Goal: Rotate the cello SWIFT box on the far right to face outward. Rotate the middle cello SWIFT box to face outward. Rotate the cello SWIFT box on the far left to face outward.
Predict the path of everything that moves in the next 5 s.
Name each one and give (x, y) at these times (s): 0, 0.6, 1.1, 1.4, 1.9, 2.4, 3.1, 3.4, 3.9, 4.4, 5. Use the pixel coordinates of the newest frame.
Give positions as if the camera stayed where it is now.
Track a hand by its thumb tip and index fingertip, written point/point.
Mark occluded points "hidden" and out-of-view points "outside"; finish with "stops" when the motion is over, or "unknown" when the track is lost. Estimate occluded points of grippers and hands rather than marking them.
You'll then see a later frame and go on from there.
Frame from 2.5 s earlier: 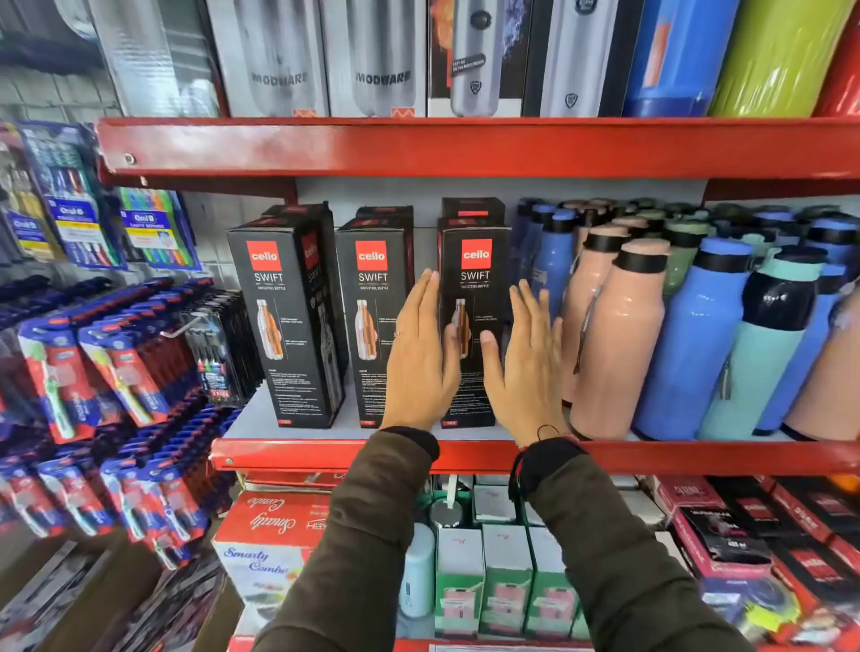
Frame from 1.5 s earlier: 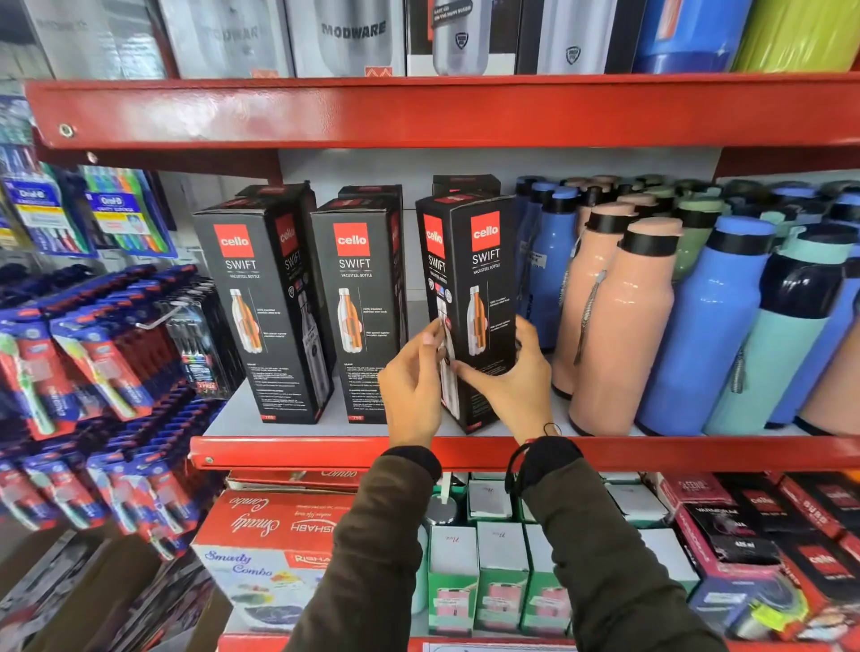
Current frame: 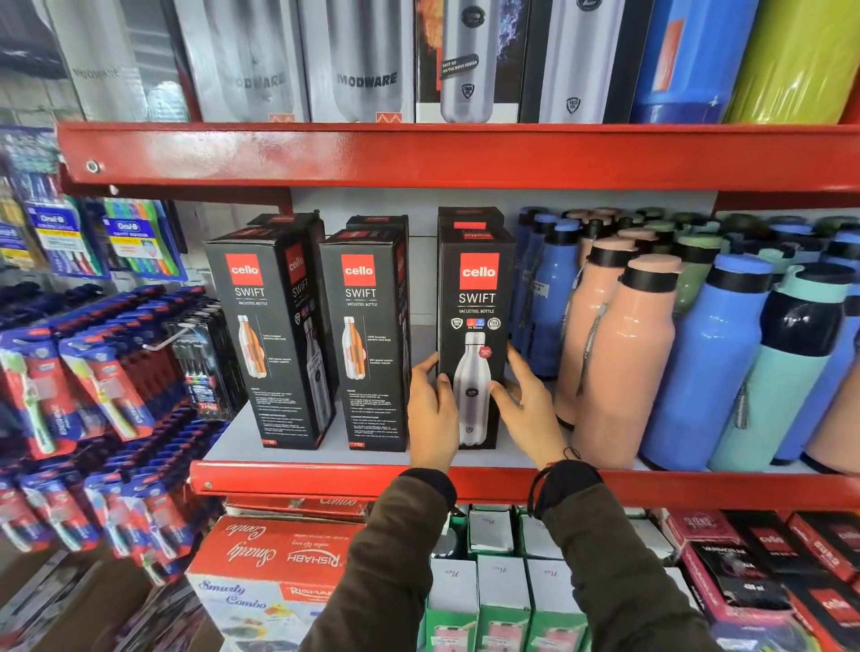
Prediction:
black cello SWIFT bottle box: (368, 337) (368, 337) (368, 337) (368, 337) (377, 325) (382, 321) (374, 330) stops
left hand: (439, 378)/(437, 358) (445, 375)/(434, 350) (362, 367)/(342, 335) (332, 364)/(335, 350) (304, 364)/(340, 354) (327, 361)/(333, 337) (334, 384)/(338, 352) (335, 389)/(339, 354) (325, 381)/(327, 354) (242, 365)/(219, 332) (193, 358)/(235, 338)
right hand: (492, 387)/(501, 340) (499, 379)/(510, 350) (427, 376)/(430, 351) (395, 380)/(404, 361) (341, 387)/(398, 353) (352, 393)/(400, 342) (392, 387)/(402, 343) (394, 391)/(403, 346) (394, 383)/(400, 362) (301, 383)/(310, 352) (249, 395)/(274, 362)

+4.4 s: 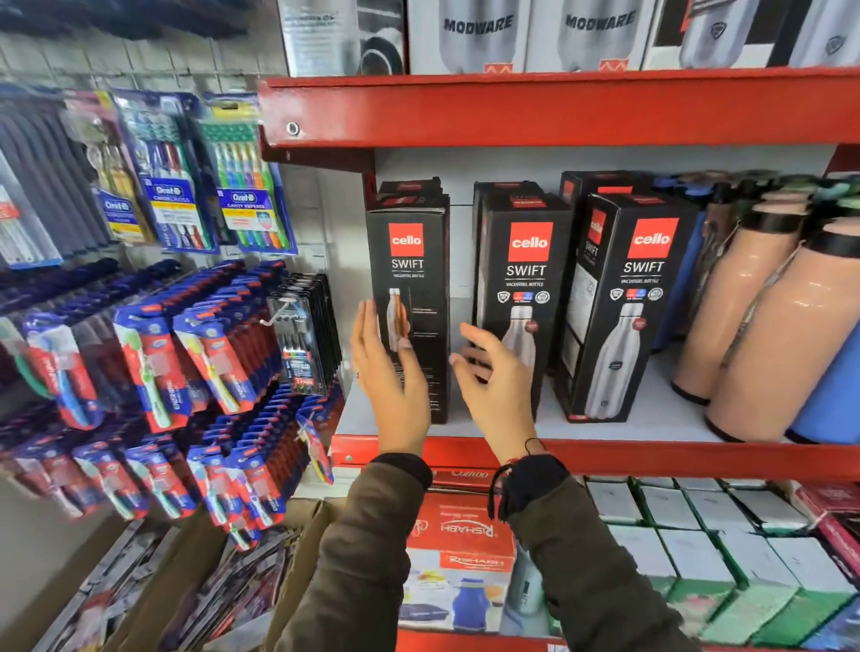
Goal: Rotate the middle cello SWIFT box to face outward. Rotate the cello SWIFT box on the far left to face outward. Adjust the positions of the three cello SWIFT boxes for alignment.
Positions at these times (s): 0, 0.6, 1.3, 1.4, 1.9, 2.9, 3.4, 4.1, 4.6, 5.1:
left hand: (399, 340)/(372, 306) (351, 333)/(382, 313) (364, 331)/(377, 315) (364, 332)/(378, 318) (376, 344)/(382, 323) (373, 361)/(378, 347) (372, 377)/(376, 360) (489, 361)/(469, 333) (482, 364)/(476, 355) (484, 380)/(477, 369)
right hand: (456, 358)/(461, 326) (401, 370)/(424, 337) (401, 360)/(445, 306) (407, 359)/(450, 305) (435, 362)/(445, 315) (440, 361)/(439, 342) (447, 373)/(448, 356) (538, 361)/(549, 344) (541, 368)/(538, 357) (552, 383)/(547, 370)

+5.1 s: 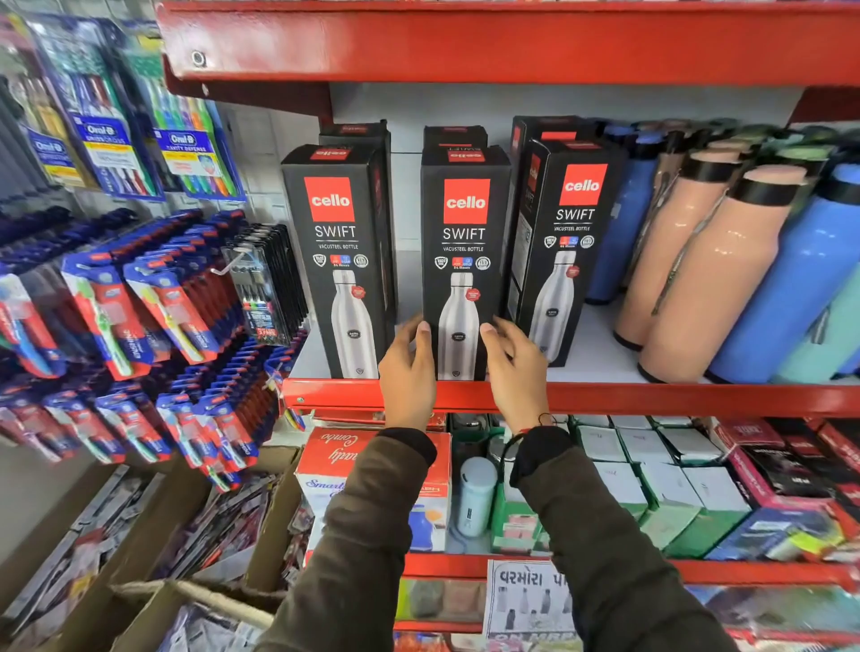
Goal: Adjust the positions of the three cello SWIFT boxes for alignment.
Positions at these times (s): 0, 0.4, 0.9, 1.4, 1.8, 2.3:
left hand: (421, 325)/(419, 316) (427, 343)/(420, 322) (538, 321)/(522, 287) (520, 310)/(509, 293) (526, 325)/(514, 307) (528, 330)/(518, 313)
right hand: (486, 327)/(484, 316) (493, 333)/(490, 322) (578, 315)/(593, 293) (572, 317)/(569, 306) (583, 331)/(578, 317) (586, 335)/(578, 322)

